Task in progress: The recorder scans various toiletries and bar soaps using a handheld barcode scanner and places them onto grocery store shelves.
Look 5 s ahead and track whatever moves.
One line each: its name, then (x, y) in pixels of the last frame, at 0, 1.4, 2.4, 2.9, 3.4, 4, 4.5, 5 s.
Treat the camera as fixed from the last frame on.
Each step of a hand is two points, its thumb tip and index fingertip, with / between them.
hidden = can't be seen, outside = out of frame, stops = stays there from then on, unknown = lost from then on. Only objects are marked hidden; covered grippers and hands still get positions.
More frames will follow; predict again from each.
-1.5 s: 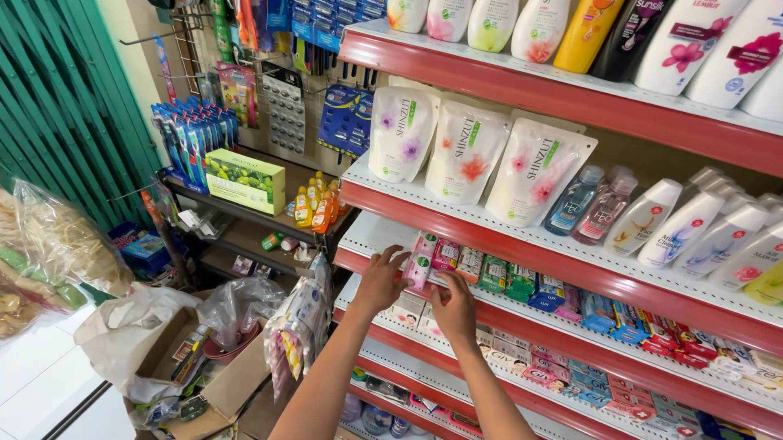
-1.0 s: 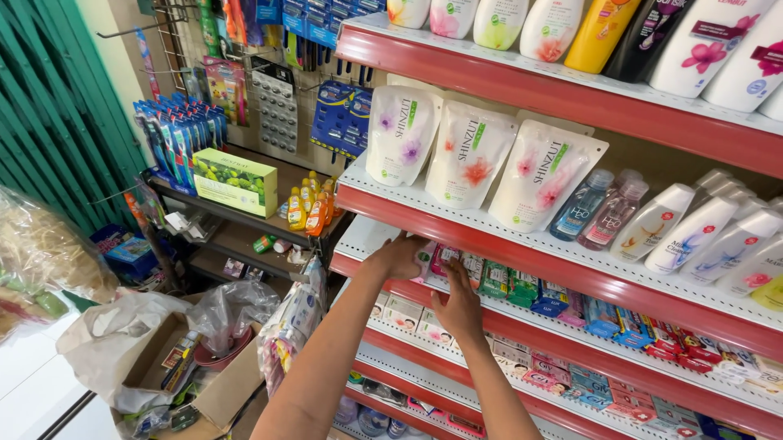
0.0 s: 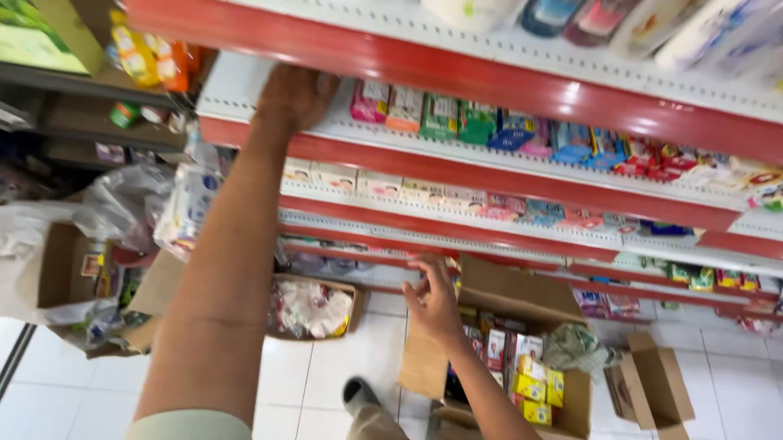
small yellow soap box: hidden hidden (514, 355) (510, 336) (462, 316) (515, 350) (511, 342) (498, 335)
green checked cloth: (577, 351) (577, 351) (573, 354) (569, 322) (489, 344) (533, 325) (539, 340) (578, 355)
left hand: (339, 69)/(322, 49) (438, 371)/(433, 332) (524, 360)/(513, 341) (488, 325)/(517, 319) (444, 316)/(472, 302) (511, 324)/(513, 321) (503, 310)/(528, 301) (476, 316)/(508, 306)
right hand: (403, 285)/(410, 265) (490, 383)/(475, 366) (580, 387)/(570, 355) (585, 312)/(578, 300) (476, 382)/(480, 360) (541, 328)/(535, 325) (546, 361)/(522, 327) (580, 360)/(577, 332)

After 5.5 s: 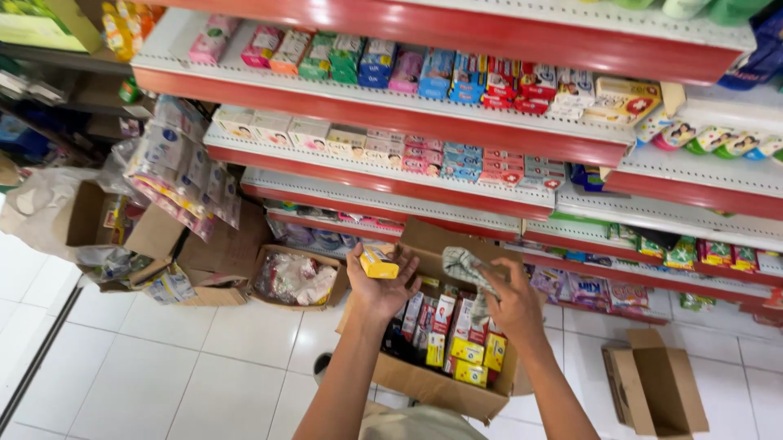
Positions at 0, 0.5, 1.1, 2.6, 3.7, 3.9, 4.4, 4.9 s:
small yellow soap box: (379, 263) (376, 305) (330, 333) (307, 208) (321, 228) (332, 252) (344, 304) (355, 305)
green checked cloth: (467, 271) (511, 323) (496, 320) stops
black handheld barcode scanner: (398, 342) (398, 342) (391, 342) (324, 267) (385, 262) (422, 302) (393, 336) (388, 338)
left hand: (359, 245)/(389, 258) (357, 284)/(377, 297) (314, 330)/(339, 322) (283, 212)/(300, 191) (295, 234)/(314, 214) (304, 255)/(327, 235) (329, 310)/(345, 294) (367, 318)/(347, 287)
right hand: (484, 292)/(480, 267) (481, 349)/(486, 332) (413, 361)/(415, 355) (318, 309)/(329, 277) (381, 297)/(392, 273) (426, 310)/(429, 304) (404, 358)/(401, 342) (396, 324)/(397, 316)

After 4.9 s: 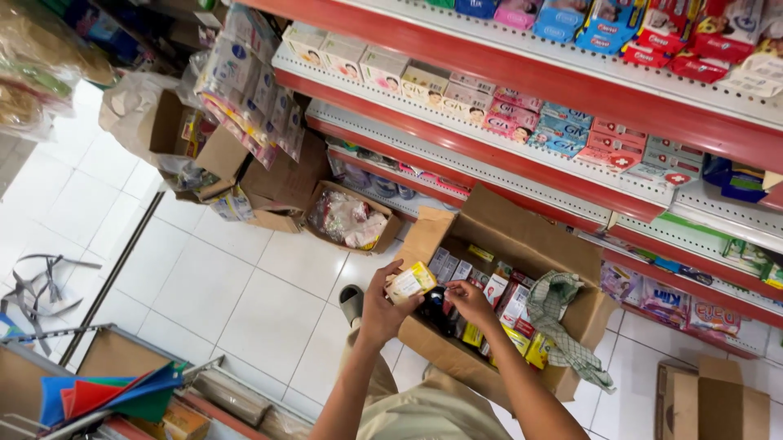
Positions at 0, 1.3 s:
small yellow soap box: (410, 282) (291, 17)
left hand: (421, 299)/(403, 261) outside
right hand: (445, 295)/(447, 286) (290, 29)/(302, 7)

